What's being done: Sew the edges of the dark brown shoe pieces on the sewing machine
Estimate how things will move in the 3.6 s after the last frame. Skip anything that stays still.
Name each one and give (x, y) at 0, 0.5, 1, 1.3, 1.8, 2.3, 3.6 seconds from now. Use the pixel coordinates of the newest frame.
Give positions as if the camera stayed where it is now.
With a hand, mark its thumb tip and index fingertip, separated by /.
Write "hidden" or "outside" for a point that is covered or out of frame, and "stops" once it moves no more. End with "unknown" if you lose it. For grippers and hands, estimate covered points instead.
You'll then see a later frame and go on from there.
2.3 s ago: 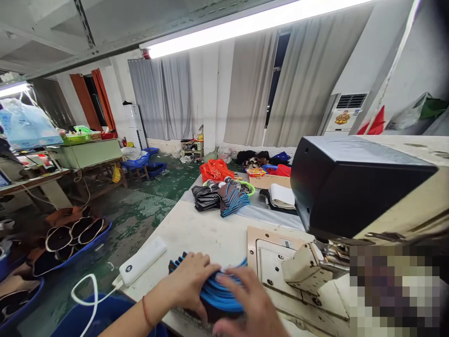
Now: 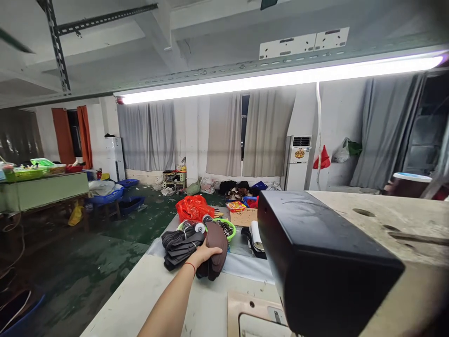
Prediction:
stack of dark brown shoe pieces with blue edges: (214, 251) (228, 264) outside outside outside hidden hidden
left hand: (219, 246)/(218, 243) (231, 294)/(219, 246) outside outside outside outside outside

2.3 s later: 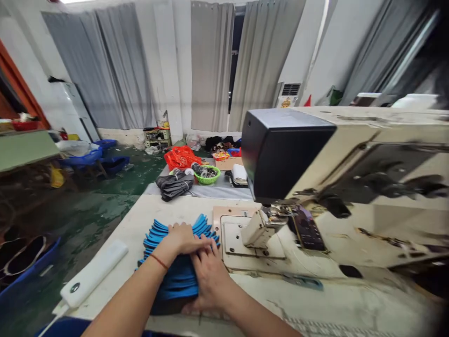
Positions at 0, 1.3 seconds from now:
stack of dark brown shoe pieces with blue edges: (175, 267) (186, 273)
left hand: (212, 242)/(192, 231) (208, 234)/(202, 239)

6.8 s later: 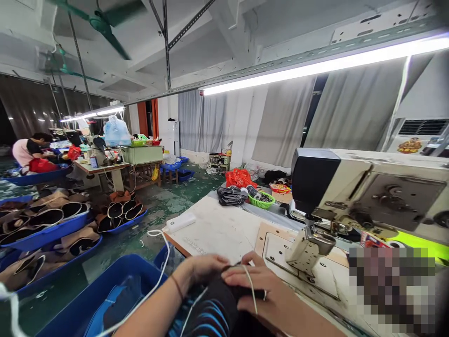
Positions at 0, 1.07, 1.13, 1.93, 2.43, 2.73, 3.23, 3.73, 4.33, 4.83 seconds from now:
stack of dark brown shoe pieces with blue edges: (214, 307) (238, 254) (237, 257) (238, 255) (242, 253) (241, 253) (243, 250) (243, 250) (239, 252) (234, 254)
white tying cord: (250, 286) (286, 264) (288, 263) (265, 267) (268, 262) (261, 256) (263, 252) (261, 254) (259, 258) (255, 258)
left hand: (236, 266)/(235, 273) (278, 245)/(278, 242) (276, 250)/(274, 247) (286, 248)/(284, 247) (235, 289)/(262, 251) (236, 290)/(261, 250) (241, 291)/(266, 261) (244, 298)/(263, 276) (239, 302)/(256, 283) (238, 298)/(256, 289)
right hand: (228, 309)/(216, 281) (286, 246)/(276, 235) (287, 250)/(279, 240) (260, 293)/(252, 258) (259, 287)/(252, 265) (256, 275)/(250, 267) (261, 276)/(254, 263) (265, 279)/(260, 272) (271, 277)/(262, 269) (267, 281)/(267, 267)

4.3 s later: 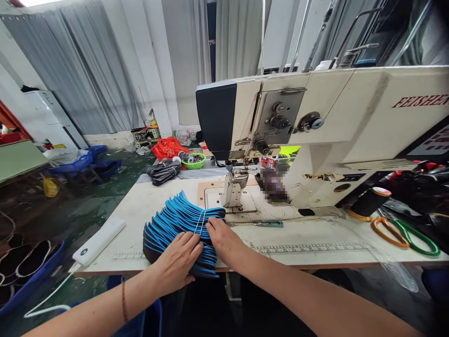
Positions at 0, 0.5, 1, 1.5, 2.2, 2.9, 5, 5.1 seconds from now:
stack of dark brown shoe pieces with blue edges: (180, 232) (176, 238) (175, 239) (174, 241) (171, 243) (173, 242) (187, 220) (188, 224)
white tying cord: (200, 224) (197, 227) (193, 227) (192, 228) (189, 228) (179, 232) (178, 210) (176, 211)
left hand: (194, 281)/(203, 250) (191, 280)/(204, 258) (193, 280)/(207, 250) (200, 291)/(206, 258) (188, 231)/(190, 226) (179, 213)/(181, 214) (147, 200)/(149, 195) (167, 211)/(165, 197)
right hand: (214, 234)/(205, 232) (212, 240)/(209, 227) (214, 241)/(209, 222) (213, 240)/(201, 215) (198, 254)/(191, 212) (200, 251)/(193, 215) (171, 246)/(183, 218) (173, 240)/(184, 215)

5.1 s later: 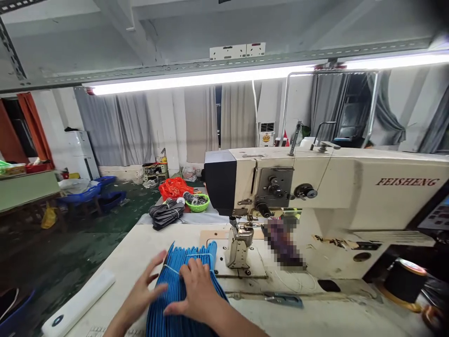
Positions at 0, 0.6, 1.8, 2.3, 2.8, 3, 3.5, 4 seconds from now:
stack of dark brown shoe pieces with blue edges: (185, 290) (190, 292) (187, 283) (192, 286) (192, 288) (195, 283) (193, 289) (192, 290)
white tying cord: (174, 271) (187, 286) (179, 279) (186, 277) (180, 292) (192, 291) (187, 288) (186, 294)
left hand: (164, 271)/(164, 250) (173, 281)/(169, 296) (163, 279)/(153, 295) unknown
right hand: (165, 314)/(181, 277) (202, 276)/(206, 293) (195, 293)/(194, 284) (197, 335)/(208, 268) (198, 333)/(197, 275) (201, 336)/(204, 287) (191, 260)/(190, 262) (195, 276)/(190, 281)

